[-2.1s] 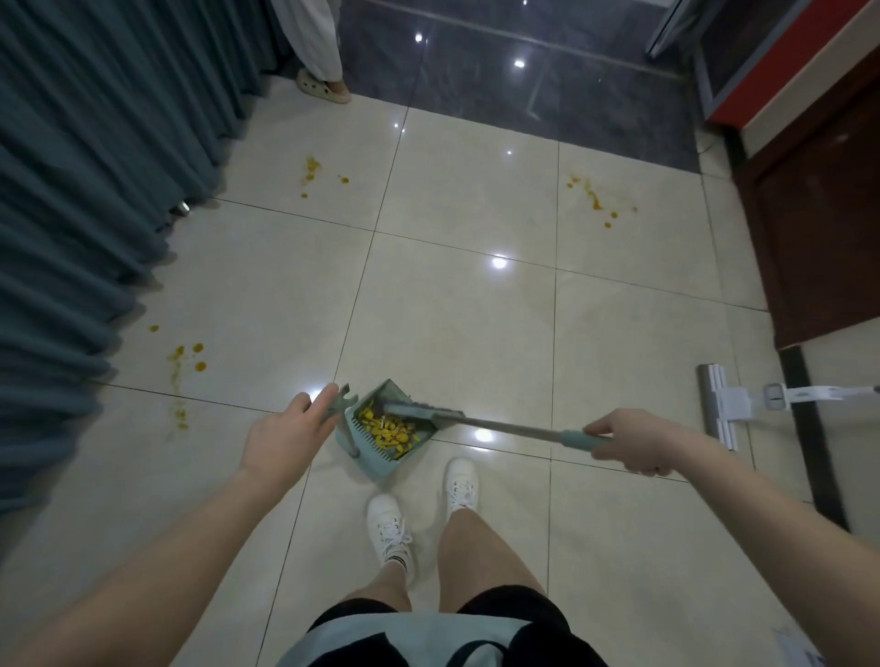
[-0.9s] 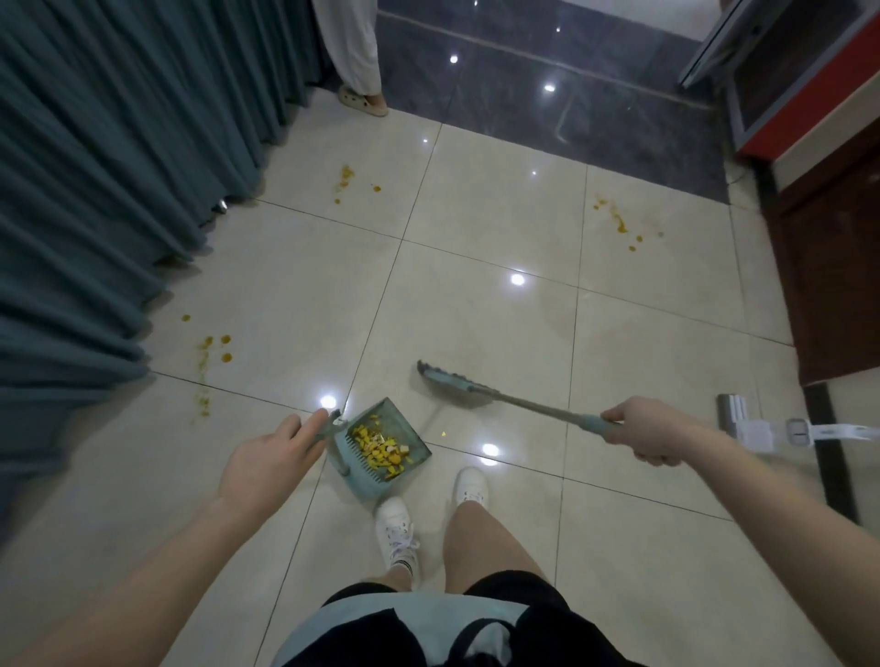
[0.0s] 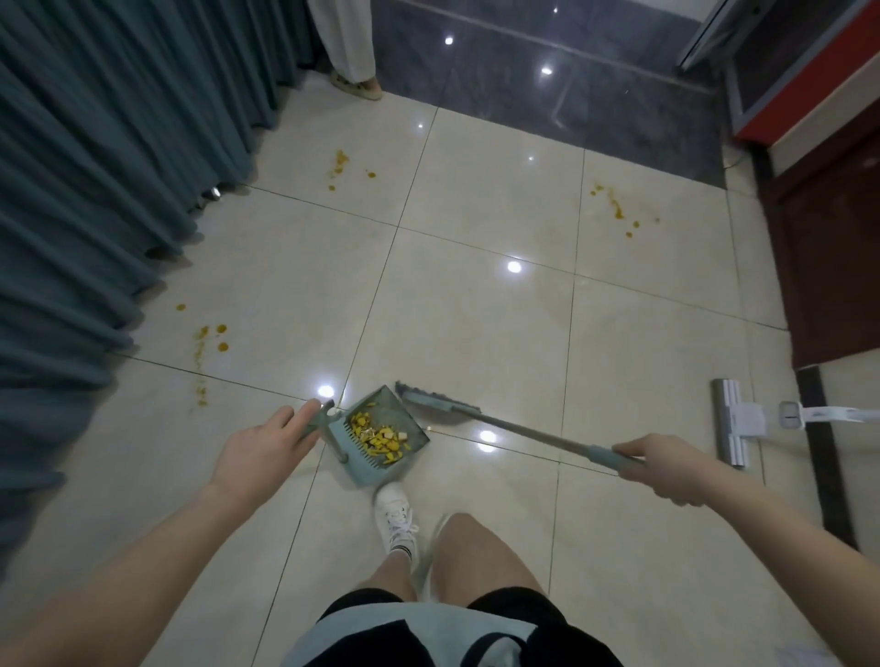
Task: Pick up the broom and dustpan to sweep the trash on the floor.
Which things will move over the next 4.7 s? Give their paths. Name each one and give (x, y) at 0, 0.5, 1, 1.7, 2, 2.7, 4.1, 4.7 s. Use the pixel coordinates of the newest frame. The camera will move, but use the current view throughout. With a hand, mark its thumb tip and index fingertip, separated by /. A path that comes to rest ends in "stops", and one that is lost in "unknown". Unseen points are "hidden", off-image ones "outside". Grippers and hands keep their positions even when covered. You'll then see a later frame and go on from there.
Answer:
green long-handled dustpan: (375, 436) (408, 467) (374, 488) (326, 502) (323, 503) (306, 528) (552, 488) outside
green broom with yellow tip: (523, 430) (581, 451) (517, 522) (500, 452) (475, 493) (490, 496) (724, 604) outside
left hand: (317, 434)/(311, 409) (348, 460)/(337, 430) (320, 494)/(314, 468) (271, 514)/(265, 491) (271, 510)/(266, 485) (235, 546)/(232, 516) (517, 474)/(513, 438) outside
right hand: (625, 465)/(612, 455) (659, 507)/(650, 510) (607, 595)/(587, 583) (562, 501)/(557, 500) (557, 552)/(545, 543) (568, 560)/(560, 557) outside outside

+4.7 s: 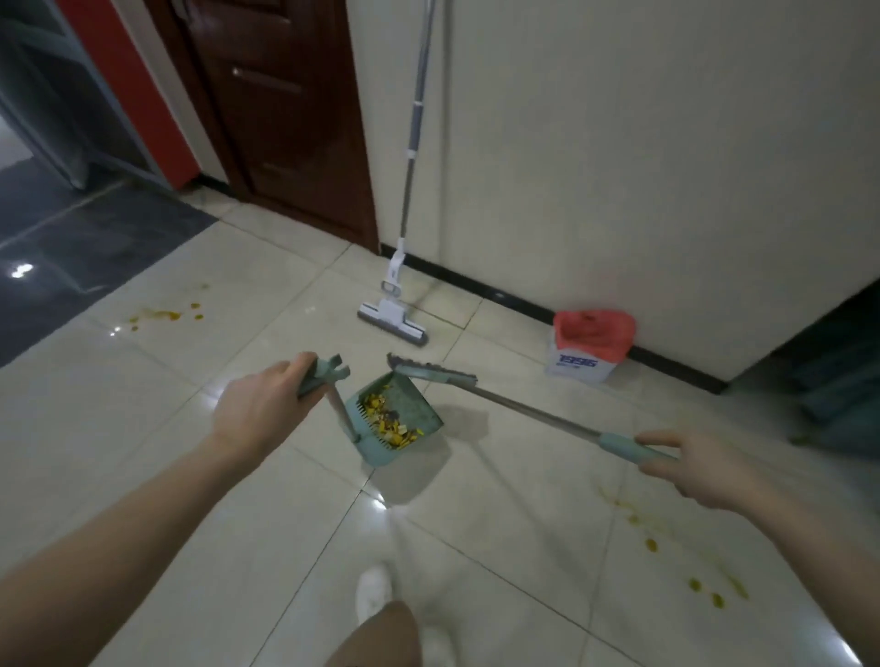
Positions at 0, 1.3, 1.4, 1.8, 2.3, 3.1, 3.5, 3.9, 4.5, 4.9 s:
green long-handled dustpan: (385, 419) (637, 227) (655, 235) (695, 233) (710, 244) (700, 247) (696, 249) (695, 252) (695, 249) (700, 242)
green broom with yellow tip: (529, 410) (750, 271) (760, 273) (786, 284) (811, 296) (812, 307) (792, 314) (790, 312) (800, 319) (780, 316)
left hand: (327, 384)/(308, 372) (626, 206)/(624, 188) (629, 230)/(641, 204) (681, 253)/(682, 240) (696, 280)/(706, 269) (657, 289)/(677, 279) (645, 287)/(671, 283) (643, 288)/(665, 288) (618, 279)/(648, 280) (639, 275)/(662, 265)
right hand: (640, 464)/(634, 440) (845, 316)/(845, 310) (846, 315)/(845, 308) (875, 321)/(868, 315) outside outside (871, 363)/(858, 352) (854, 361)/(848, 349) outside/(875, 360) (849, 361)/(835, 353)

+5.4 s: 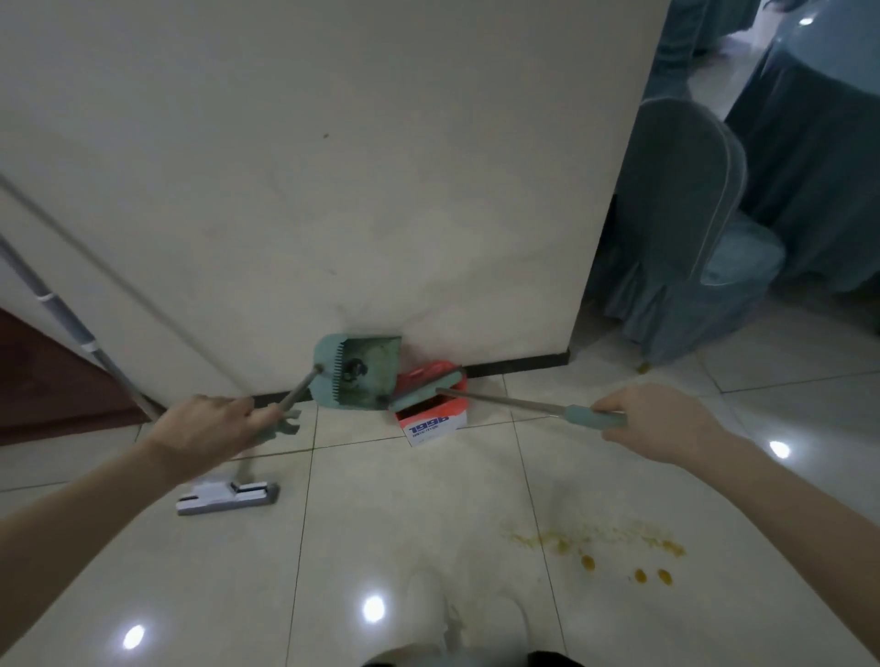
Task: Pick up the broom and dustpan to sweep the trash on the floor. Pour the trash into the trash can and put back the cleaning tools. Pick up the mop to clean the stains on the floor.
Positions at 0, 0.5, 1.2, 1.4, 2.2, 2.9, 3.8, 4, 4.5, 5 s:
green long-handled dustpan: (351, 371) (299, 448) (321, 456) (325, 458) (363, 468) (372, 478) (361, 459) stops
green broom with yellow tip: (502, 400) (398, 415) (268, 371) (250, 348) (232, 310) (209, 296) (391, 412) stops
white sponge mop with metal pole: (66, 322) (66, 322) (66, 322) (66, 322) (66, 322) (66, 322) (66, 322) (66, 322) (66, 322) (70, 275)
left hand: (277, 424)/(275, 407) (218, 456)/(203, 432) (214, 392)/(224, 374) (218, 381)/(218, 361) (274, 351)/(286, 340) (273, 345)/(276, 331) (169, 391)/(173, 385) (109, 405)/(109, 396) (29, 325)/(15, 317) (54, 285)/(52, 288)
right hand: (600, 427)/(587, 407) (492, 405)/(486, 395) (308, 360)/(311, 355) (283, 336)/(285, 331) (238, 308)/(243, 293) (216, 290)/(219, 280) (144, 267)/(163, 259) (77, 283)/(95, 281) outside (8, 226)/outside

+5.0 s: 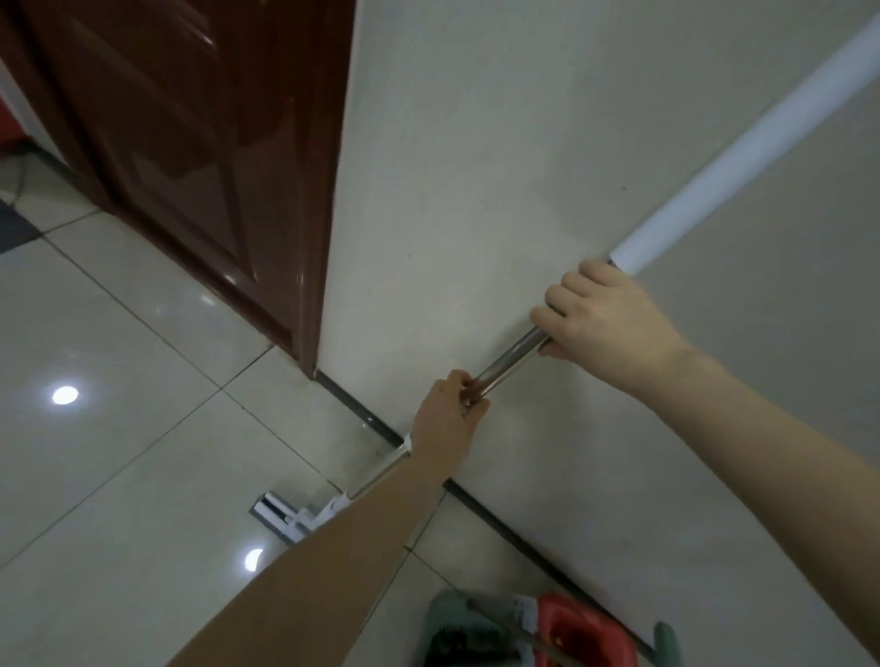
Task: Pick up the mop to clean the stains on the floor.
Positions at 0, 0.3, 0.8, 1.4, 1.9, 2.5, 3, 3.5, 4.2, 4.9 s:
white sponge mop with metal pole: (495, 371) (481, 382) (333, 446) outside outside outside outside outside outside outside
left hand: (487, 398)/(474, 387) (469, 408)/(460, 398) (316, 462)/(316, 444) outside/(214, 649) outside outside outside outside outside outside
right hand: (559, 337)/(569, 320) (539, 342)/(566, 320) (413, 483)/(443, 458) outside outside outside unknown

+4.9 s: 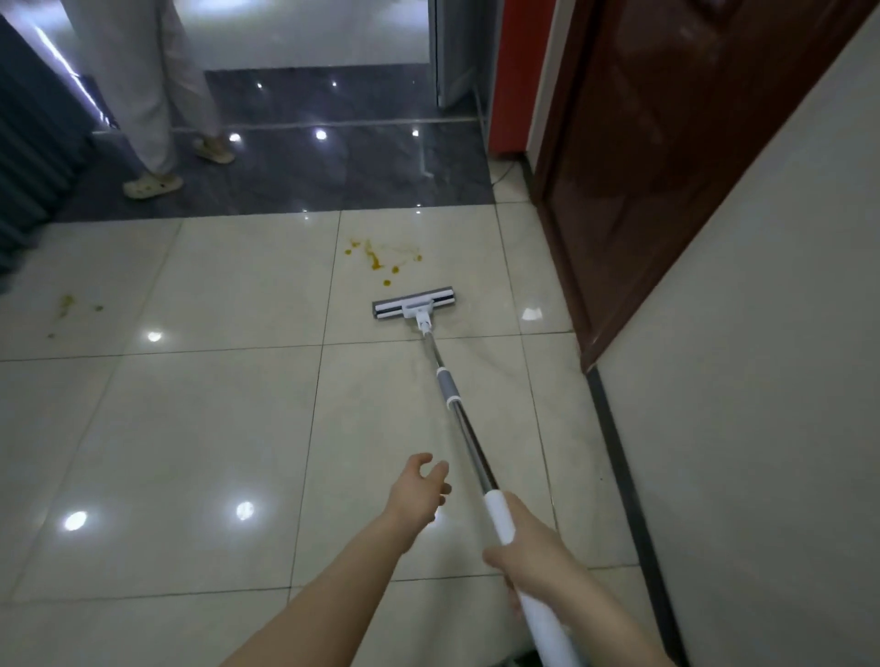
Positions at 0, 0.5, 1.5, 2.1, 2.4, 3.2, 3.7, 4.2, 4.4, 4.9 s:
white sponge mop with metal pole: (463, 424) (436, 303) (380, 197) (451, 319) (443, 279) (280, 143) (225, 107) (149, 97) (106, 99) (45, 115)
left hand: (444, 464)/(433, 459) (450, 336)/(455, 341) (398, 225)/(398, 231) (491, 343)/(482, 346) (486, 293)/(477, 297) (321, 153)/(317, 158) (263, 115)/(259, 121) (187, 101)/(185, 113) (144, 102)/(143, 113) (81, 128)/(77, 132)
right hand: (496, 550)/(491, 493) (459, 388)/(457, 368) (397, 224)/(397, 215) (561, 372)/(517, 353) (540, 307)/(511, 275) (348, 128)/(324, 136) (283, 89)/(269, 98) (203, 69)/(189, 78) (160, 76)/(146, 79) (87, 104)/(75, 114)

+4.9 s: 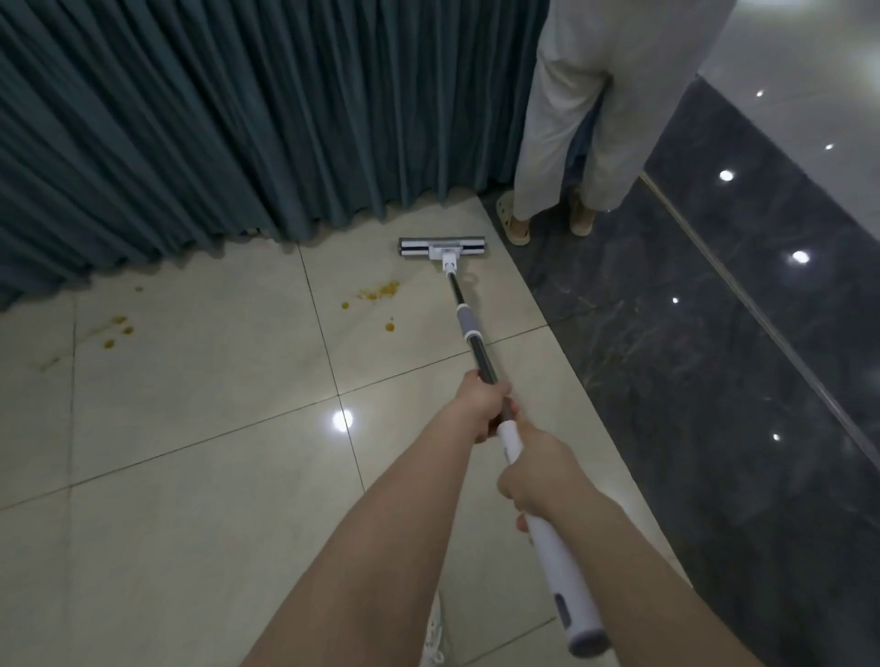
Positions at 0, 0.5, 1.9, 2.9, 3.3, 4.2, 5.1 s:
white sponge mop with metal pole: (481, 358) (460, 612) (356, 375) outside outside (169, 348) outside
left hand: (505, 388)/(496, 379) (503, 619)/(491, 598) (392, 390)/(390, 389) outside outside (237, 358)/(243, 357) (37, 198)/(40, 203)
right hand: (520, 476)/(497, 438) outside (412, 478)/(390, 439) outside outside (256, 382)/(210, 363) (26, 172)/outside

